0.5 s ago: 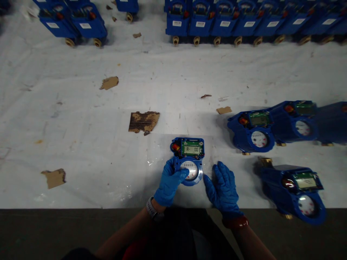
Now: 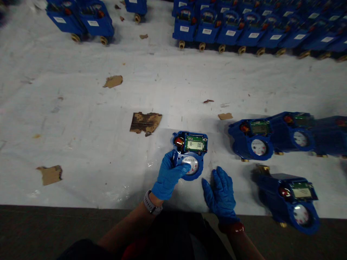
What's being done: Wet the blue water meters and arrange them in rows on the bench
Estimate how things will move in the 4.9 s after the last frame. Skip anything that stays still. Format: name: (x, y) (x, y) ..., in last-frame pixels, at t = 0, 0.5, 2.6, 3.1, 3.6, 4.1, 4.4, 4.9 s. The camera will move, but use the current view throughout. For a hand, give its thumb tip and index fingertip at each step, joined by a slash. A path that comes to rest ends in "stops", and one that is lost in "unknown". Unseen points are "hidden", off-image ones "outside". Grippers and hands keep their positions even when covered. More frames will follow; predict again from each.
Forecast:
blue water meter with exposed circuit board: (190, 153) (186, 150) (182, 70) (183, 66) (184, 62) stops
left hand: (192, 164)/(183, 154) (188, 161)/(179, 154) (182, 62)/(179, 71) unknown

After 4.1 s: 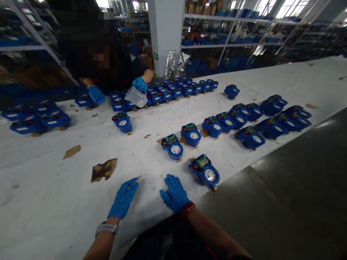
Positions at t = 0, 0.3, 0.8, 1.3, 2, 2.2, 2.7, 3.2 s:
left hand: (136, 183)/(135, 180) (123, 184)/(120, 180) (77, 188)/(71, 188) (83, 188)/(79, 187) (86, 188)/(82, 187) (82, 187)/(81, 187) unknown
right hand: (163, 192)/(165, 180) (169, 199)/(170, 186) (150, 174)/(156, 165) (131, 139)/(144, 133) (118, 121)/(131, 116) (120, 137)/(134, 128) (172, 169)/(188, 166) (178, 160)/(185, 155)

